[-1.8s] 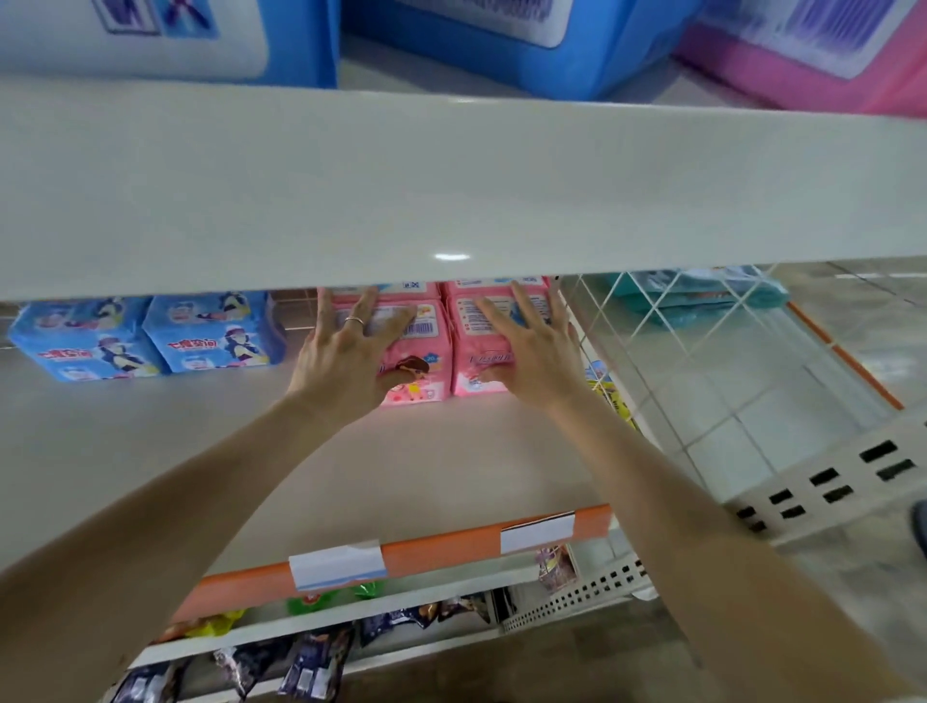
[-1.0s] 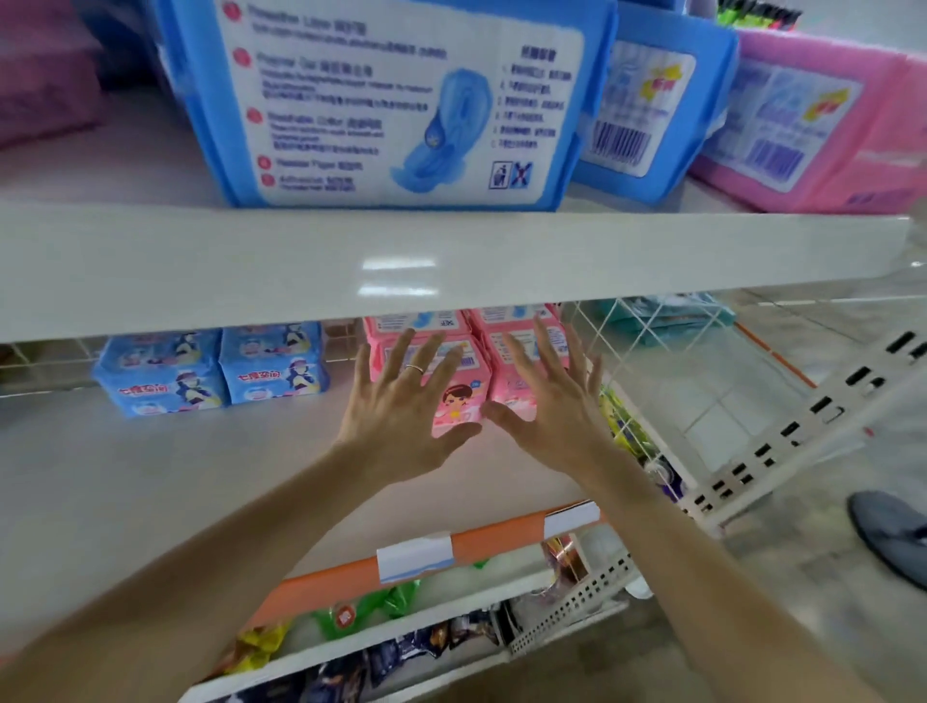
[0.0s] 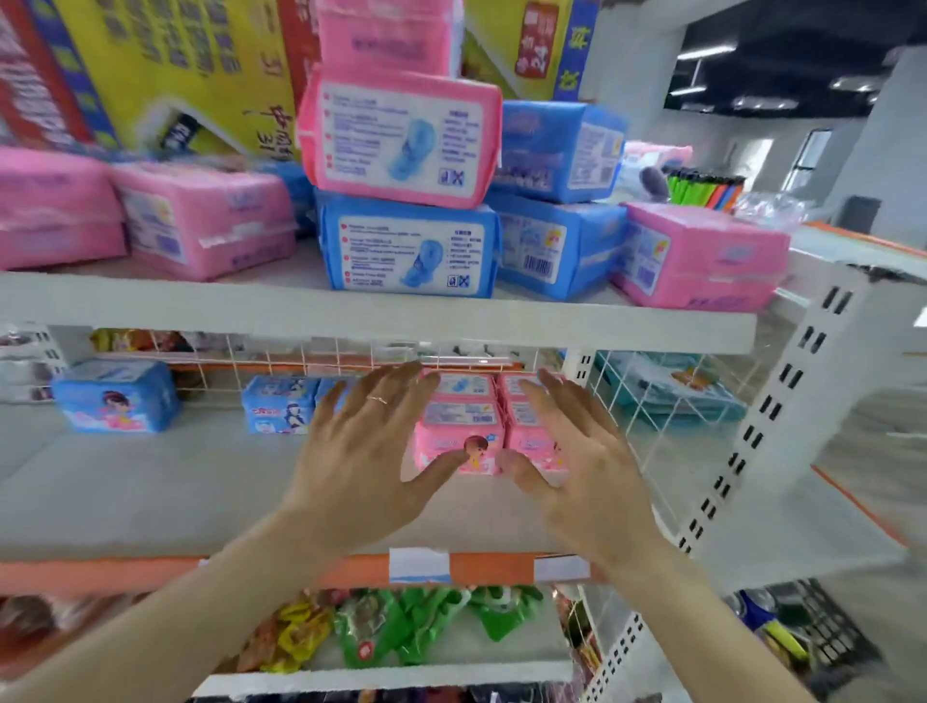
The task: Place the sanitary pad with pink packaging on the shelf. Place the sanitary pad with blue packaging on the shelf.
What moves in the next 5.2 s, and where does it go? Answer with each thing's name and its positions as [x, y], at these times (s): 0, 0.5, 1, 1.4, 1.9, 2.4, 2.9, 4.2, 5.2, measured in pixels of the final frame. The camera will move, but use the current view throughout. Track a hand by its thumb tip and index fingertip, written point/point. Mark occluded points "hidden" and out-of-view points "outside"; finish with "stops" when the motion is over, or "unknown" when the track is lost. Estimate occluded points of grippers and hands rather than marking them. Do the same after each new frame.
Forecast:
blue sanitary pad pack with cartoon girl: [291, 191] [291, 191] [291, 191] [291, 191] [286, 180] [302, 178] outside [95, 616] outside
left hand: [460, 447]/[429, 382] [378, 337]/[324, 270] [40, 151]/[12, 93] outside outside outside outside outside outside
right hand: [500, 446]/[524, 375] [457, 327]/[481, 228] [139, 141]/[177, 33] [87, 94]/[127, 21] [199, 160]/[238, 129] [164, 166]/[210, 126] outside outside/[40, 634] outside

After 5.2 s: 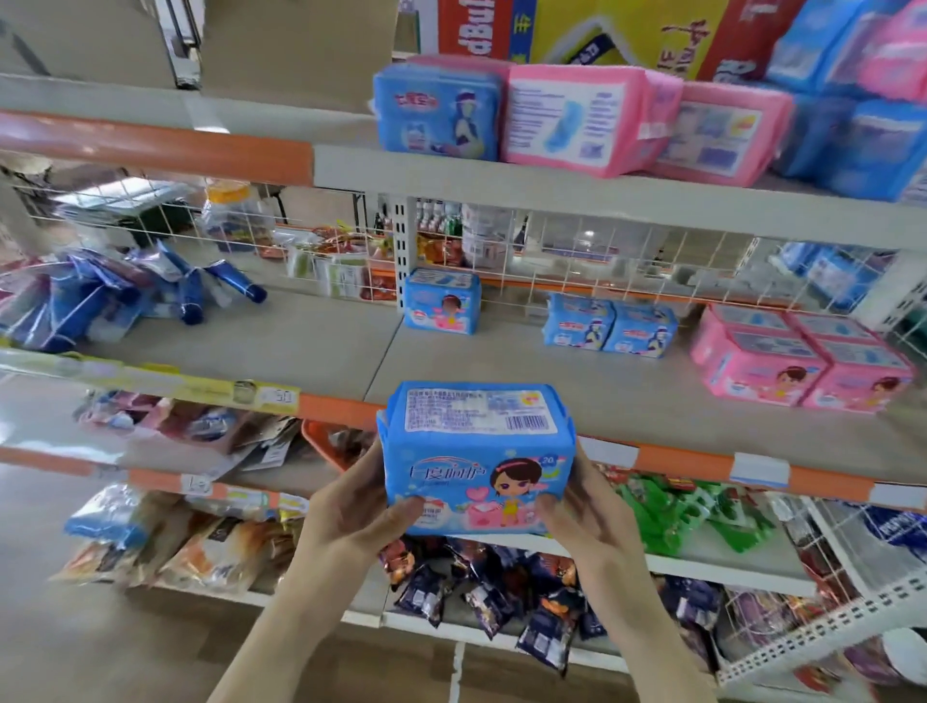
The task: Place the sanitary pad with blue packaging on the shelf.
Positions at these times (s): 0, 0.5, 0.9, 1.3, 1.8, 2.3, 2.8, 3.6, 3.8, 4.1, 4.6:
blue sanitary pad pack with cartoon girl: [477, 457] [477, 416] [521, 369] [531, 345] [495, 334] [512, 323] [515, 316] [509, 314] [510, 312] stops
left hand: [426, 508]/[418, 444] [426, 444]/[430, 407] [482, 397]/[480, 361] [498, 366]/[499, 337] [464, 338]/[466, 313] [485, 333]/[485, 327] [483, 325]/[478, 329] [449, 308]/[443, 283] [466, 329]/[472, 294] [470, 323]/[474, 289] [483, 326]/[478, 285]
right hand: [533, 498]/[543, 433] [532, 447]/[553, 387] [569, 396]/[574, 347] [570, 365]/[576, 322] [523, 338]/[532, 321] [528, 325]/[548, 310] [521, 328]/[550, 304] [526, 333]/[549, 308] [528, 328]/[548, 303] [526, 320]/[547, 295] [525, 315]/[545, 304]

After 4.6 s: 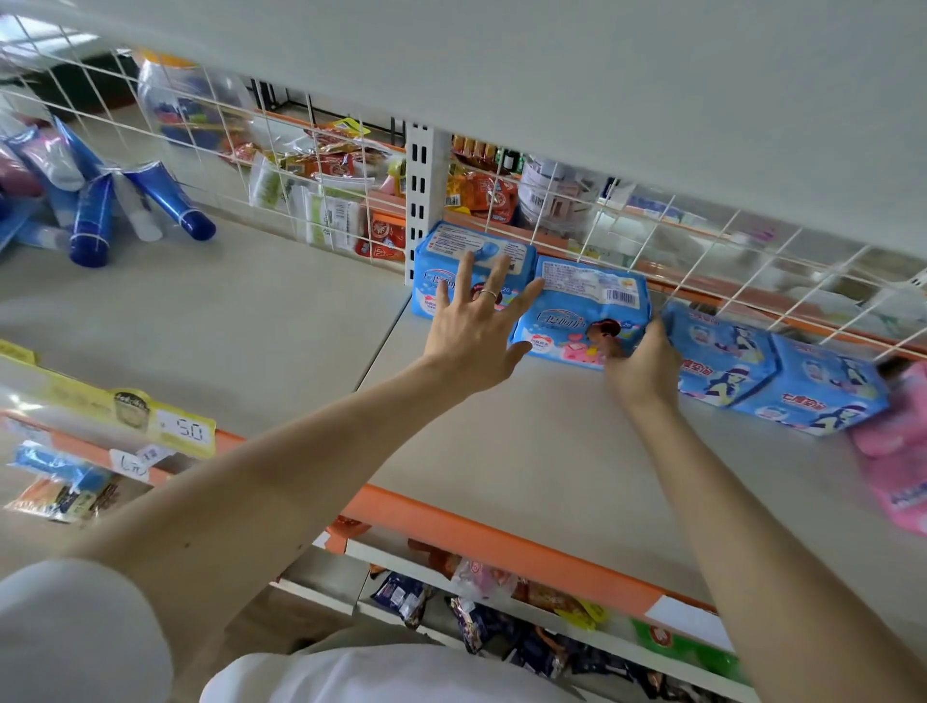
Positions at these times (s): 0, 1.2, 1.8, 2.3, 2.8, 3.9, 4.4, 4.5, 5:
left hand: [531, 343]/[536, 274] [516, 360]/[536, 298] [496, 363]/[541, 295] [453, 367]/[466, 304] [426, 433]/[439, 347] outside/[583, 643] outside unknown
right hand: [603, 332]/[637, 315] [589, 330]/[653, 309] [598, 332]/[660, 302] [541, 362]/[589, 321] [491, 432]/[549, 375] outside unknown

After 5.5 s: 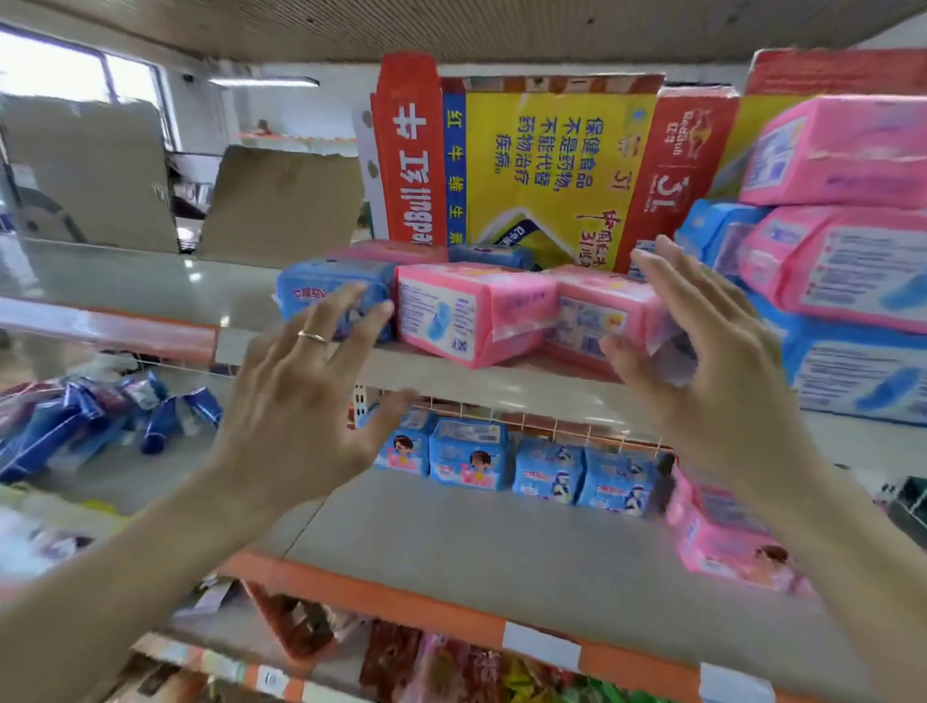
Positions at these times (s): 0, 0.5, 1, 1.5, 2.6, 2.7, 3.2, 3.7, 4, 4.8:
blue sanitary pad pack with red lettering: [490, 257] [490, 257] [490, 257] [479, 253] [430, 142] [406, 140] [378, 252] [527, 636] [591, 696] outside
left hand: [408, 389]/[375, 307] [367, 311]/[333, 238] [304, 215]/[283, 158] [338, 176]/[366, 171] [314, 161]/[337, 167] [304, 150]/[334, 156] [325, 260]/[322, 213] [487, 654]/[455, 552] outside/[510, 624] outside/[574, 675]
right hand: [612, 335]/[640, 253] [535, 218]/[554, 146] [470, 214]/[483, 166] [473, 275]/[498, 262] [417, 201]/[436, 95] [395, 202]/[414, 95] [375, 308]/[400, 191] [550, 702]/[580, 601] outside/[638, 667] outside

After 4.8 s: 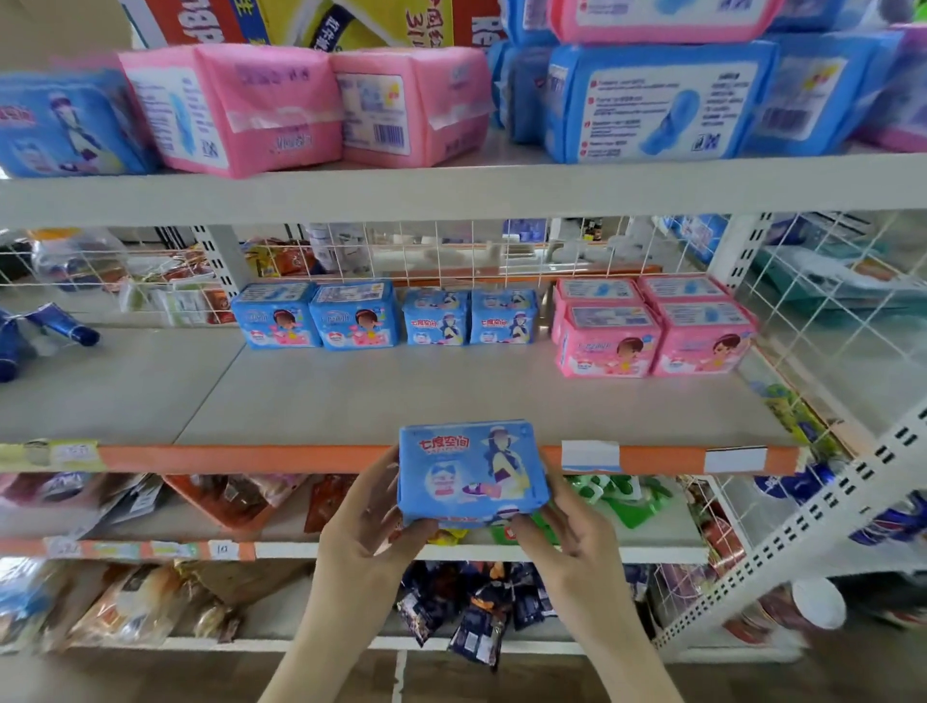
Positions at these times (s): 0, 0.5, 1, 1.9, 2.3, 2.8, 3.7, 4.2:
blue sanitary pad pack with red lettering: [471, 473] [460, 422] [423, 363] [508, 341] stops
left hand: [427, 529]/[407, 459] [423, 467]/[407, 402] [398, 398]/[387, 351] [488, 359]/[472, 323] [489, 352]/[466, 319] [491, 351]/[469, 323] [471, 417]/[454, 361] [604, 449]/[550, 322]
right hand: [510, 517]/[511, 455] [490, 462]/[494, 411] [435, 383]/[456, 346] [516, 360]/[539, 328] [514, 351]/[533, 323] [517, 352]/[540, 325] [495, 397]/[528, 343] [646, 435]/[667, 324]

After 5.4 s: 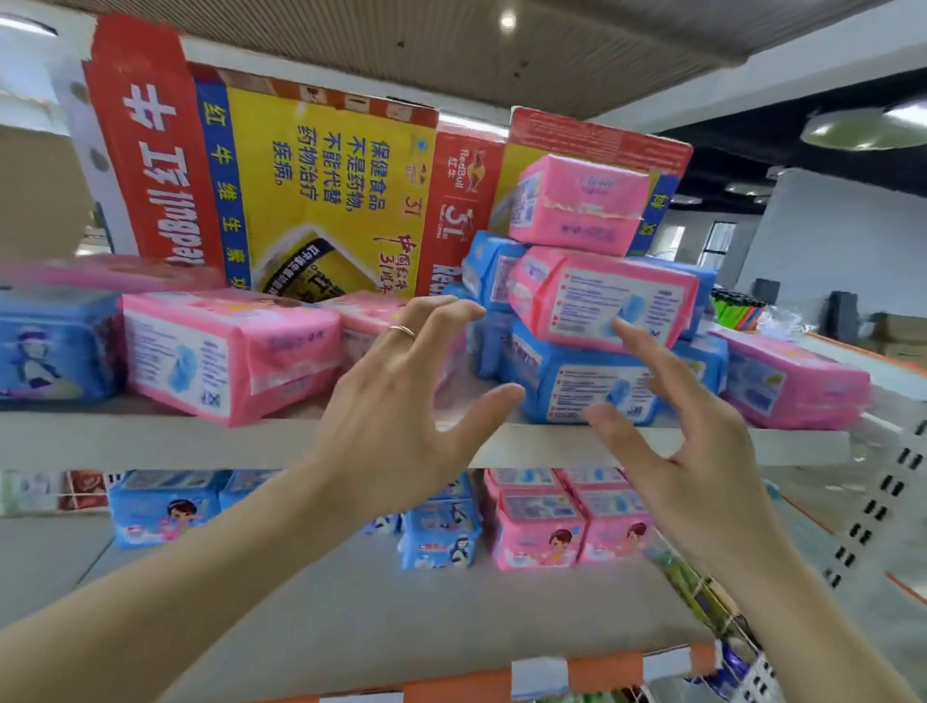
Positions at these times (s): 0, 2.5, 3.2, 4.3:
blue sanitary pad pack with cartoon girl: [692, 293] hidden outside outside

